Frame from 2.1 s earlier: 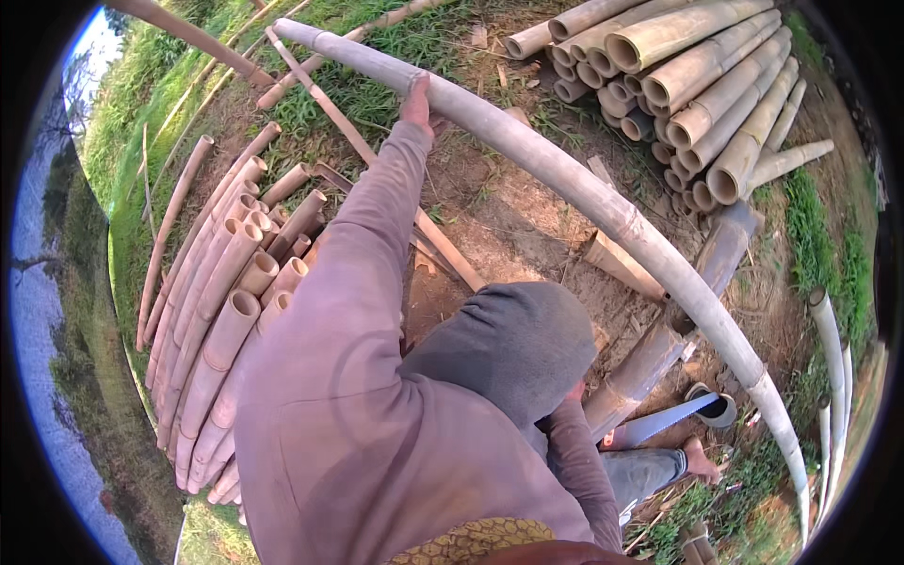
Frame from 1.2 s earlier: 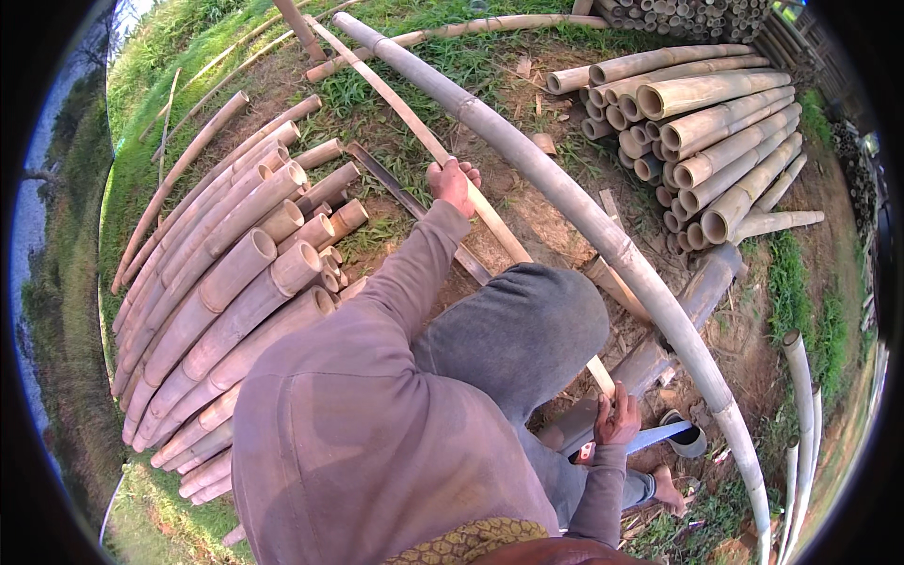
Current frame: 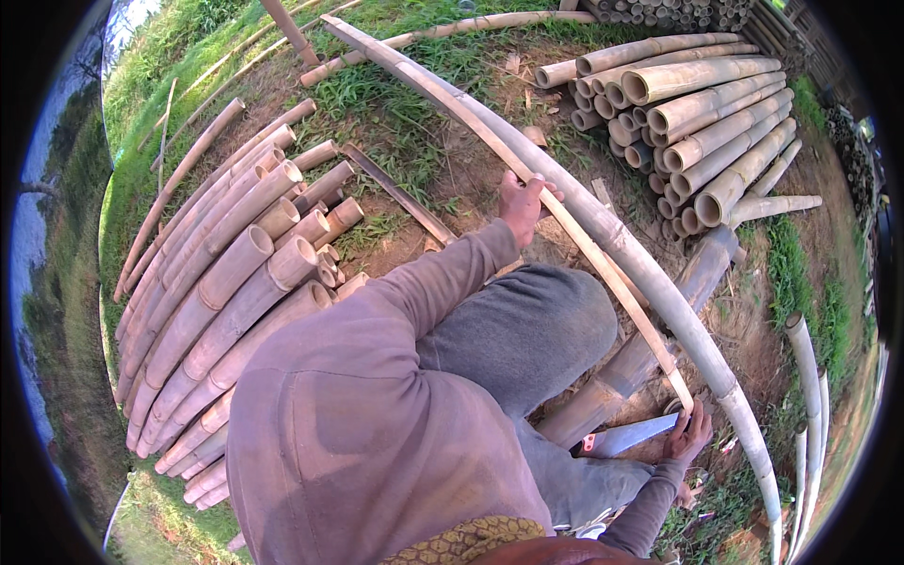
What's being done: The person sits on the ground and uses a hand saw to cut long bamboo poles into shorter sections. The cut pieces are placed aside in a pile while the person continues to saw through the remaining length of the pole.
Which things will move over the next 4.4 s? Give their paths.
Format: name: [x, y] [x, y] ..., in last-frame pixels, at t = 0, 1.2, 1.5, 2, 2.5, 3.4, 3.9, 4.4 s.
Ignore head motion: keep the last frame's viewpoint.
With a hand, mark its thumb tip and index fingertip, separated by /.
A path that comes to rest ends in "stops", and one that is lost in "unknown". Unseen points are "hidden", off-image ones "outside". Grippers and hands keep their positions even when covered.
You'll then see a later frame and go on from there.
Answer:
long grey bamboo pole: [610, 233] [610, 233] [610, 233] [610, 233] [610, 233] [660, 310] [669, 308] [669, 305]
thin bamboo measuring strip: [537, 186] [556, 183] [559, 183] [565, 185] [637, 231] [674, 291] [683, 294] [684, 296]
hand saw with orange handle: [629, 435] [629, 435] [629, 435] [629, 435] [629, 435] [657, 437] [632, 439] [675, 480]
left hand: [540, 174]/[534, 176] [557, 174]/[547, 173] [559, 171]/[550, 170] [558, 171]/[549, 169] [562, 185]/[542, 162] [611, 269]/[641, 249] stops
right hand: [685, 410]/[699, 398] [695, 402]/[704, 392] [693, 402]/[704, 390] [700, 396]/[711, 384] [708, 380]/[721, 366] [618, 421]/[622, 426] [566, 435]/[569, 439] [596, 513]/[601, 511]

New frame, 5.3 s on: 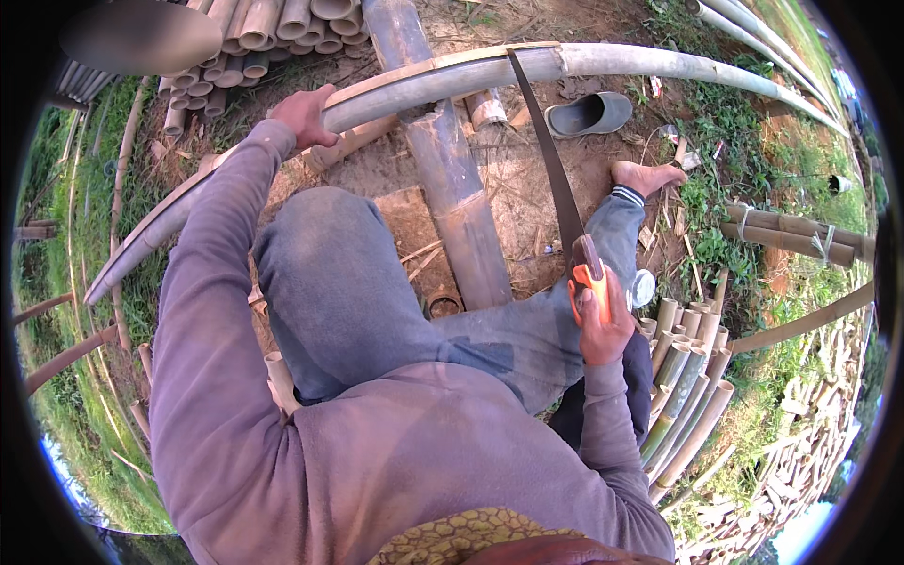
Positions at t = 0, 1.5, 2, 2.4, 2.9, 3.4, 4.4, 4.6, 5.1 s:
long grey bamboo pole: [431, 81] [421, 81] [421, 81] [432, 83] [404, 88] [401, 89] [417, 85] stops
thin bamboo measuring strip: [339, 96] [322, 163] [199, 287] stops
hand saw with orange handle: [565, 205] [638, 235] [616, 186] [572, 173] [520, 147] [518, 148] [525, 156] [523, 157] [521, 150]
left hand: [331, 139]/[325, 101] [324, 178]/[312, 161] [325, 186]/[314, 147] [338, 134]/[337, 100] [315, 144]/[310, 111] [317, 143]/[311, 107] [467, 64]/[444, 55] [467, 63]/[444, 54] [470, 63]/[441, 61]
right hand: [589, 291]/[606, 265] [632, 325]/[645, 304] [609, 286]/[649, 252] [583, 272]/[612, 248] [545, 235]/[567, 212] [547, 232]/[568, 209] [548, 243]/[574, 217] [547, 243]/[573, 216] [549, 230]/[570, 203]

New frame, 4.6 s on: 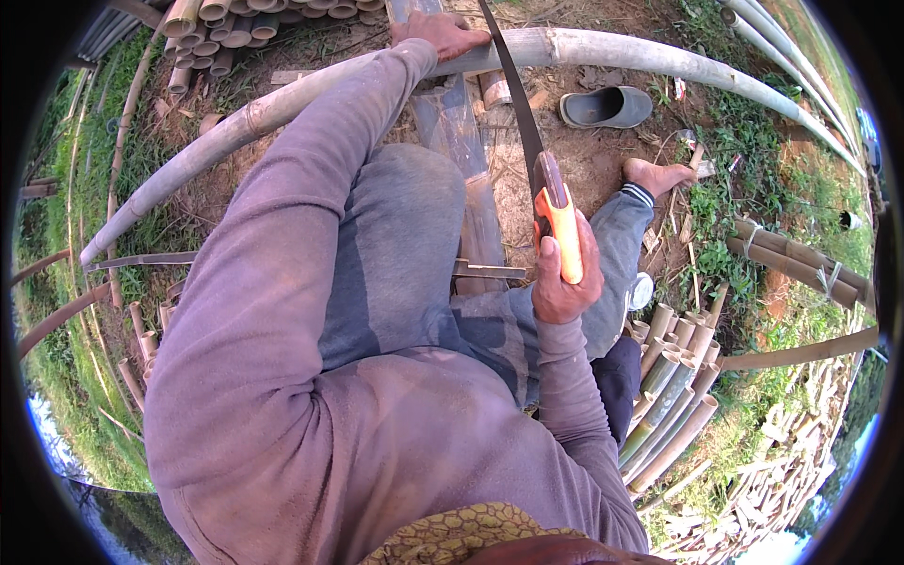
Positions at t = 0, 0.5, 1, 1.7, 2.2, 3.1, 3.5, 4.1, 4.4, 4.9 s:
long grey bamboo pole: [431, 59] [438, 59] [436, 59] [436, 62] [426, 60] [422, 64] [413, 64] [411, 63] [420, 63] [420, 61]
hand saw with orange handle: [533, 145] [531, 138] [527, 116] [533, 143] [516, 67] [519, 90] [537, 189] [538, 192] [503, 31] [510, 40]
left hand: [485, 41]/[463, 29] [488, 41]/[459, 36] [490, 42]/[459, 33] [488, 38]/[456, 32] [384, 9]/[389, 11] [338, 108]/[325, 78] [334, 109]/[320, 81] [333, 109]/[321, 80] [338, 104]/[327, 74] [340, 103]/[329, 75]
right hand: [547, 238]/[577, 213] [551, 225]/[576, 199] [550, 199]/[571, 173] [554, 225]/[577, 197] [536, 153]/[554, 141] [541, 178]/[546, 180] [547, 277]/[551, 278] [548, 290]/[554, 290] [534, 99]/[538, 108] [540, 112]/[543, 119]

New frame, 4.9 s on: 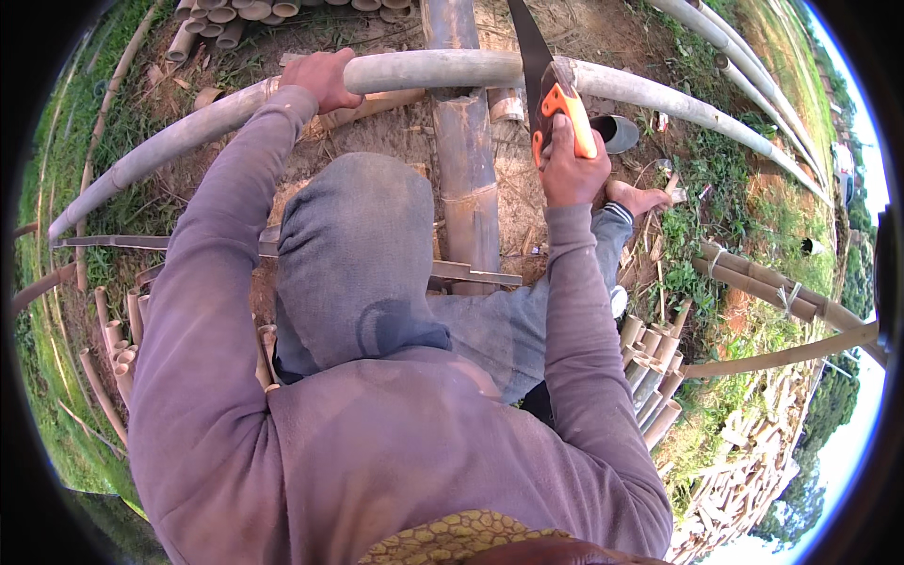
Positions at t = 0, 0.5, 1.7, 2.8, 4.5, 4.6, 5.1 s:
hand saw with orange handle: [537, 64] [541, 128] [543, 88] [526, 58] [530, 64] [532, 80] [527, 54]
right hand: [555, 133]/[555, 139] [559, 211]/[559, 215] [575, 153]/[581, 149] [557, 122]/[560, 125] [551, 113]/[553, 119] [555, 140]/[558, 143] [557, 92]/[558, 98]

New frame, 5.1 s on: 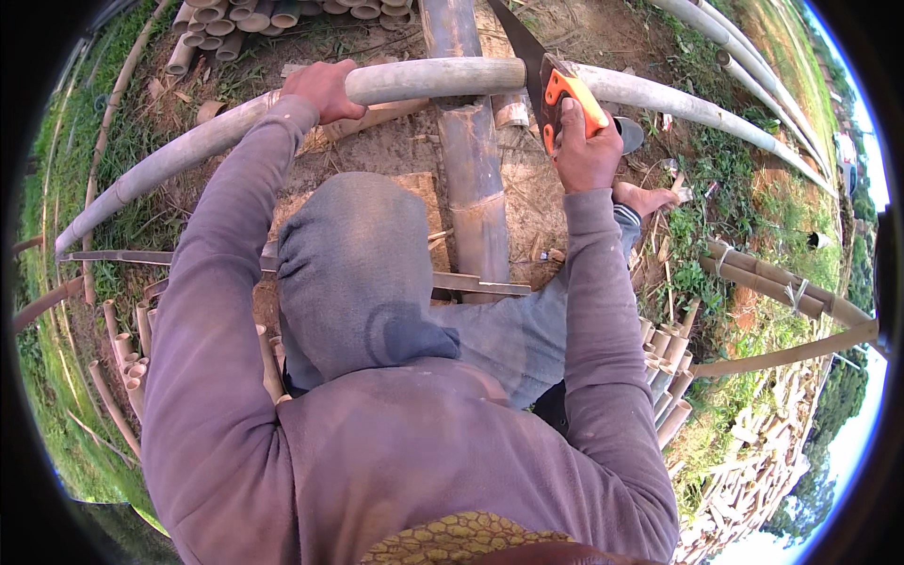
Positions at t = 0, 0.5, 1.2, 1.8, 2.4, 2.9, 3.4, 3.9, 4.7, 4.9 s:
hand saw with orange handle: [534, 61] [539, 78] [531, 58] [531, 58] [528, 78] [569, 185] [605, 248] [553, 130] [537, 86] [540, 126]
right hand: [565, 100]/[567, 105] [573, 129]/[570, 136] [559, 97]/[566, 102] [557, 101]/[563, 109] [550, 134]/[554, 135] [616, 271]/[618, 246] [652, 350]/[648, 316] [585, 202]/[594, 180] [570, 132]/[572, 119] [571, 190]/[577, 171]

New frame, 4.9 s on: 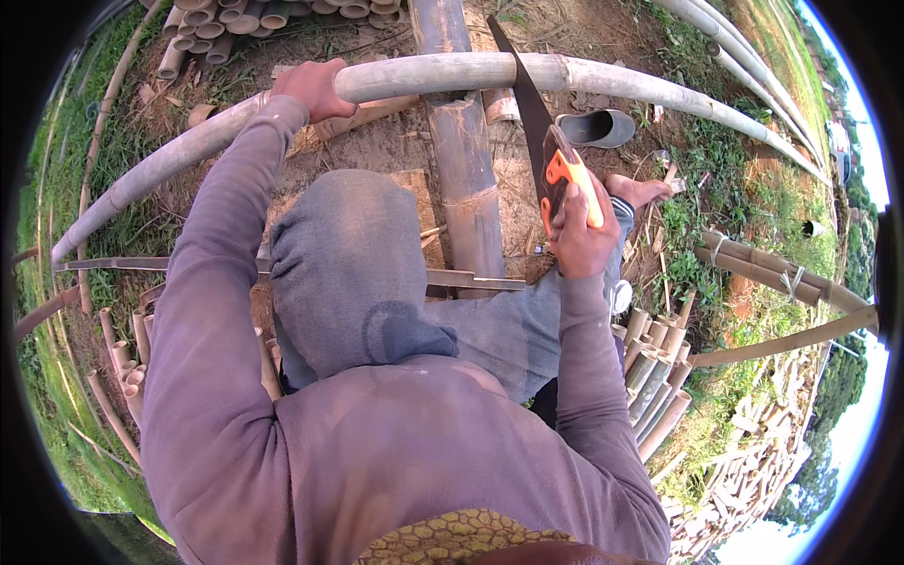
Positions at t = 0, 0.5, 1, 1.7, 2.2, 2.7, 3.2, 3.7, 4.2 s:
hand saw with orange handle: [538, 124] [528, 78] [529, 64] [529, 89] [527, 68] [532, 74] [535, 143] [543, 205] [542, 218]
right hand: [569, 188]/[574, 169] [562, 126]/[563, 114] [555, 88]/[554, 82] [550, 130]/[554, 120] [549, 104]/[552, 94] [552, 108]/[551, 102] [561, 210]/[568, 192] [561, 274]/[571, 246] [558, 289]/[568, 263]

